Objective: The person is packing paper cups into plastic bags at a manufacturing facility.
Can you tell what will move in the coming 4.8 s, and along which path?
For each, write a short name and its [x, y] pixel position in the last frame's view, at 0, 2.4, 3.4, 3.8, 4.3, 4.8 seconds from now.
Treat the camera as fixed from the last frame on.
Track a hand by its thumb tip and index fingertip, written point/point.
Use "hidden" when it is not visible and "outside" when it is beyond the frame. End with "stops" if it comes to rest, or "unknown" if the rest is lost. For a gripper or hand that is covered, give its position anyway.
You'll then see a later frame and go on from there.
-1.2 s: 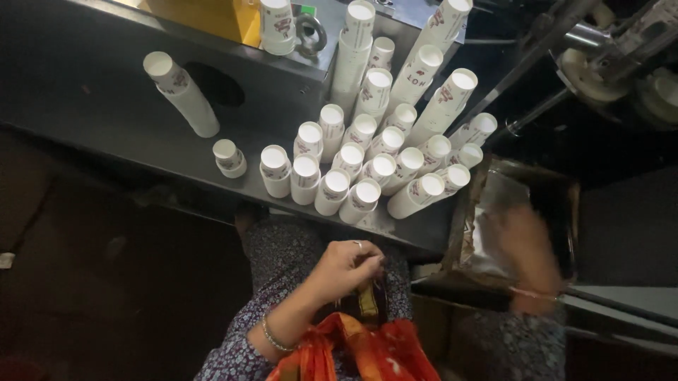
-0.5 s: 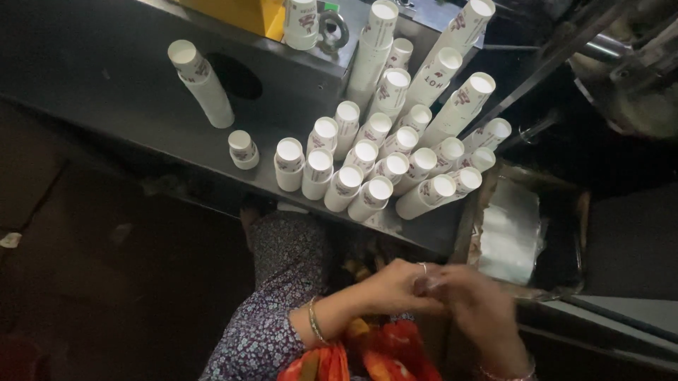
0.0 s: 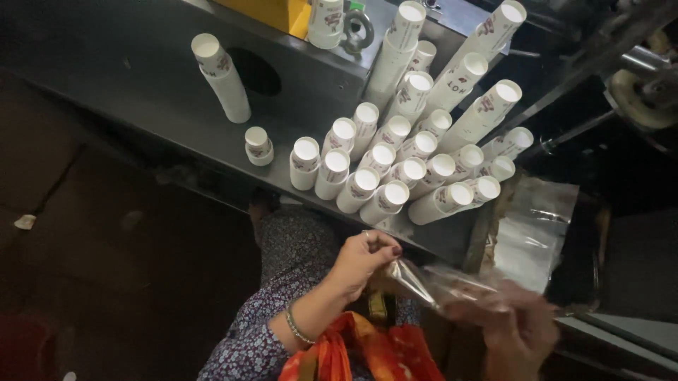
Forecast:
clear plastic bag: [445, 289] [425, 281] [456, 302] [455, 219] [415, 303] [392, 321]
stack of white paper cups: [440, 204] [440, 204] [440, 204] [433, 227] [412, 312] [387, 324]
left hand: [396, 251]/[397, 247] [416, 292]/[408, 293] [410, 272]/[412, 268] [401, 230]/[405, 227] [403, 233]/[407, 222] [420, 315]/[424, 288]
right hand: [493, 299]/[487, 293] [417, 264]/[414, 264] [429, 233]/[426, 243] [444, 213]/[442, 211] [414, 256]/[414, 257] [425, 318]/[416, 312]

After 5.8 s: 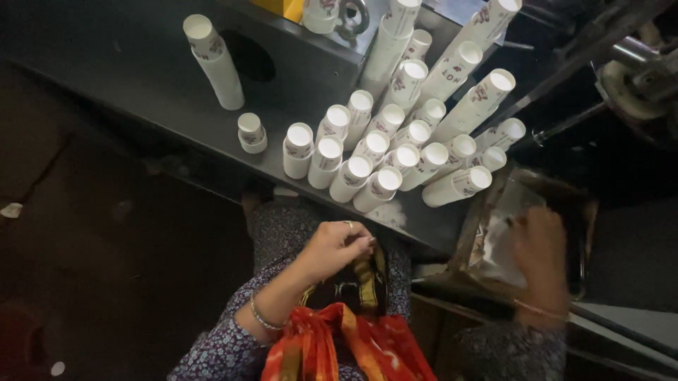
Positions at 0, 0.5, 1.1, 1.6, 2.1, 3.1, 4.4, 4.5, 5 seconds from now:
clear plastic bag: [506, 228] [462, 272] [422, 312] [405, 315] [409, 299] [464, 217] [401, 306] [451, 303] hidden
stack of white paper cups: [457, 186] [457, 186] [457, 186] [398, 212] [401, 206] [416, 207] [398, 308] [451, 303] hidden
left hand: [368, 241]/[371, 242] [432, 280]/[439, 273] [390, 257]/[382, 258] [373, 302]/[379, 282] [392, 261]/[407, 245] [407, 216]/[412, 212] [426, 294]/[429, 274] [415, 273]/[419, 264] [398, 259]/[399, 258]
right hand: [512, 225]/[517, 221] [490, 257]/[498, 255] [482, 201]/[489, 198] [421, 218]/[433, 209] [410, 279]/[407, 282] [447, 187]/[446, 189] [433, 315]/[434, 292] [475, 320]/[474, 299] [511, 220]/[514, 212]

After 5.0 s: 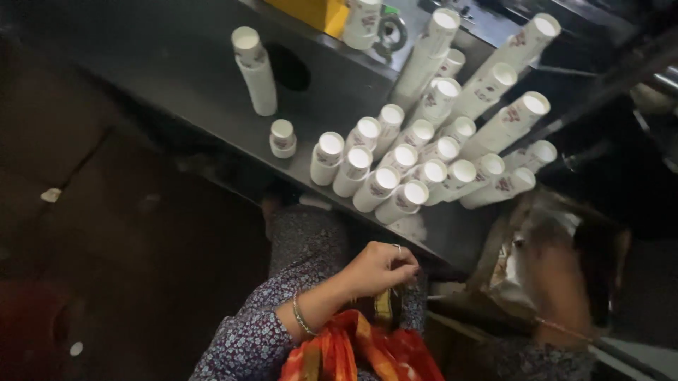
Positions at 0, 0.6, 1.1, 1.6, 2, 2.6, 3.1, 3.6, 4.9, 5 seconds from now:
clear plastic bag: [524, 254] [438, 299] [440, 275] [373, 300] [378, 282] [414, 315] [418, 299] [507, 228] [414, 322] [456, 320]
stack of white paper cups: [451, 181] [451, 181] [451, 181] [448, 185] [424, 222] [424, 222] [424, 222] [434, 219] [412, 324] [456, 320]
left hand: [413, 270]/[414, 268] [448, 312]/[460, 280] [396, 245]/[396, 239] [390, 242]/[386, 237] [382, 236]/[383, 232] [407, 273]/[419, 267] [420, 325]/[415, 316] [416, 231]/[421, 228] [439, 316]/[440, 296] [433, 297]/[438, 283]
right hand: [533, 239]/[536, 232] [446, 307]/[445, 291] [479, 291]/[484, 291] [457, 191]/[463, 175] [450, 241]/[459, 230] [430, 294]/[428, 293] [416, 261]/[419, 269] [475, 217]/[476, 212] [444, 352]/[445, 324] [480, 346]/[488, 316]

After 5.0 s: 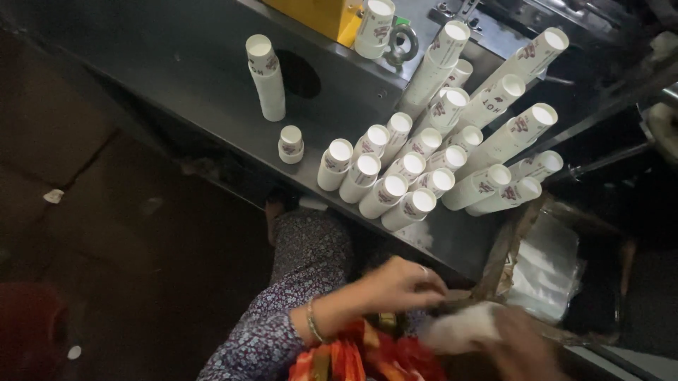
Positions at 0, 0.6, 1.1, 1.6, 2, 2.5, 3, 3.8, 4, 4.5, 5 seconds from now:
stack of white paper cups: [434, 185] [434, 185] [437, 235] [407, 224] [395, 215] stops
stack of white paper cups: [408, 210] [408, 210] [420, 201] [428, 189] stops
short stack of white paper cups: [290, 145] [290, 145] [290, 145] [290, 145] [290, 145] [279, 140] [227, 83] [241, 33] [249, 36] [304, 166] [492, 258]
tall stack of white paper cups: [266, 78] [266, 78] [266, 78] [266, 78] [266, 78] [266, 78] [266, 78] [261, 66] [266, 66] [307, 179] [475, 250]
left hand: [438, 303]/[443, 289] [386, 250]/[388, 247] [392, 232]/[398, 227] [367, 239]/[366, 241] [359, 237]/[358, 237] [299, 146]/[277, 133] [269, 89]/[241, 64] [278, 74]/[257, 60] [282, 95]/[265, 81] [316, 205]/[304, 187] [430, 256]/[428, 235]
right hand: [485, 355]/[493, 325] [457, 207]/[464, 195] [461, 247]/[468, 234] [399, 243]/[408, 224] [415, 241]/[422, 224] [419, 247]/[420, 233] [423, 245]/[421, 234] [427, 240]/[428, 232] [431, 241]/[436, 236] [431, 251]/[431, 241] [455, 269]/[479, 235]

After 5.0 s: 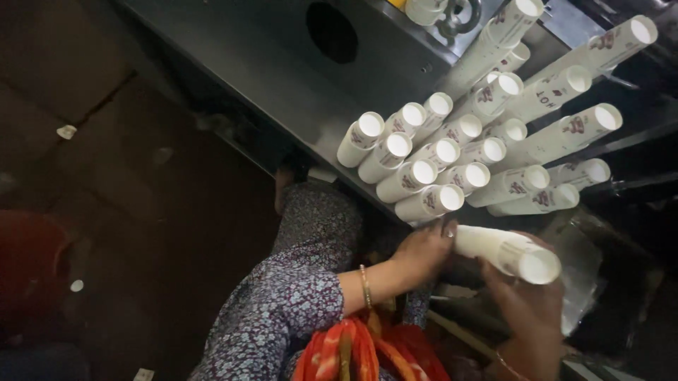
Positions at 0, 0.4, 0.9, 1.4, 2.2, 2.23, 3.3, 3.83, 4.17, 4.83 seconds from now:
short stack of white paper cups: [529, 262] [515, 239] [514, 236] hidden hidden hidden hidden hidden hidden hidden
tall stack of white paper cups: [500, 251] [477, 231] [481, 232] [596, 278] [642, 95] [636, 99] hidden hidden hidden hidden
tall stack of white paper cups: [561, 135] [561, 135] [561, 135] [561, 135] [569, 138] [565, 139] [459, 234] [458, 208] [454, 204] [465, 204]
stack of white paper cups: hidden hidden hidden [455, 227] [520, 245] stops
left hand: [448, 249]/[449, 228] [420, 241]/[417, 236] [437, 237]/[432, 241] [427, 242]/[409, 239] [454, 252]/[445, 248] [450, 253]/[441, 248] [431, 248]/[436, 219] [405, 221]/[404, 216] [415, 219]/[407, 219] [423, 219]/[419, 232]
right hand: [479, 267]/[511, 236] [463, 245]/[485, 218] [458, 246]/[479, 219] [534, 264]/[585, 245] [571, 134]/[629, 94] [562, 139]/[614, 98] [442, 250]/[446, 227] [454, 222]/[480, 191] [444, 218]/[471, 186] [446, 217]/[478, 185]

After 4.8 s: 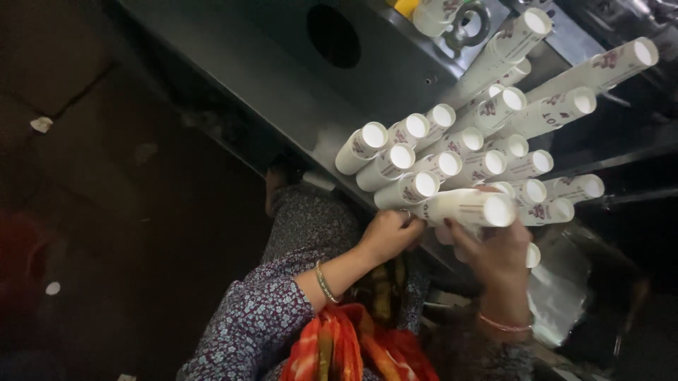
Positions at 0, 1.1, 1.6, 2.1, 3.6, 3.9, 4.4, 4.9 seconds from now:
tall stack of white paper cups: [466, 207] [552, 151] stops
tall paper cup stack marked HOT: hidden hidden hidden hidden [451, 208] [453, 203] [456, 201] [614, 132]
left hand: [423, 221]/[418, 234] [420, 238]/[410, 232] [355, 246]/[353, 243] [393, 213]/[389, 221] [381, 218]/[389, 208] [385, 218]/[399, 206] [400, 219]/[416, 207] [388, 229]/[397, 222]

